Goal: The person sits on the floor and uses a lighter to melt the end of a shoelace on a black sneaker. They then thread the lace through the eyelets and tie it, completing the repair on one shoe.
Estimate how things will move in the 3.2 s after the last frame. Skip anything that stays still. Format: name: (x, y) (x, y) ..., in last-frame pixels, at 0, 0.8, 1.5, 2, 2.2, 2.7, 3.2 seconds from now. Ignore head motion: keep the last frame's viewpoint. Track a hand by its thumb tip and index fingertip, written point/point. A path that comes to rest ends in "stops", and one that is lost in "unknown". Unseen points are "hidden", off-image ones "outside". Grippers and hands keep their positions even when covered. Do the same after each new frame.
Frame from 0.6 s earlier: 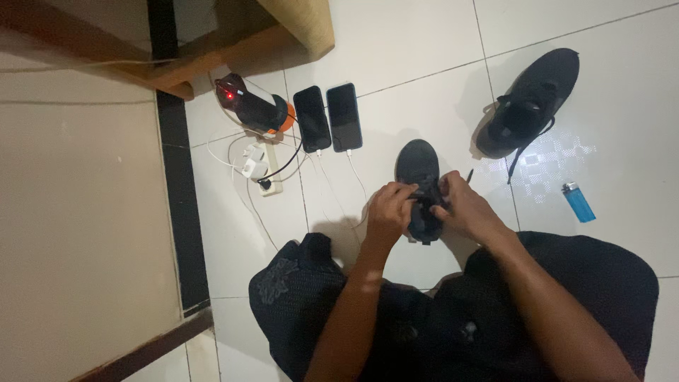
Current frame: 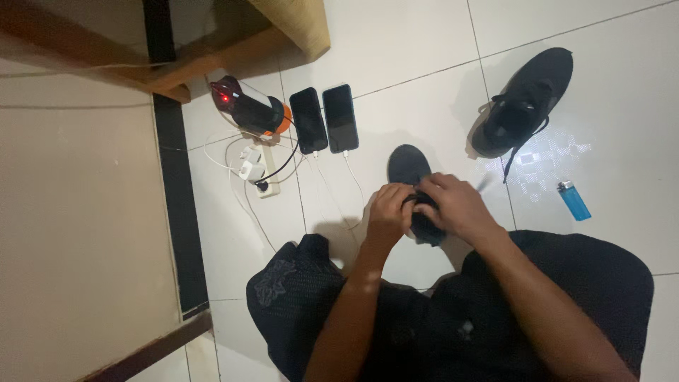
black lace-up sneaker: (417, 193) (475, 114) (505, 113) (524, 132) stops
black lace-up sneaker: (523, 102) (523, 102) (581, 93) (588, 156) stops
left hand: (408, 199)/(409, 190) (409, 220)/(413, 221) outside (340, 371)/(335, 367) (224, 344)/(235, 348) (267, 357)/(273, 366) (261, 344)/(268, 353)
right hand: (420, 209)/(422, 188) (487, 103)/(495, 91) (507, 135)/(525, 114) (396, 195)/(401, 158) (363, 231)/(361, 218) (359, 216)/(361, 209) (352, 215)/(356, 208)

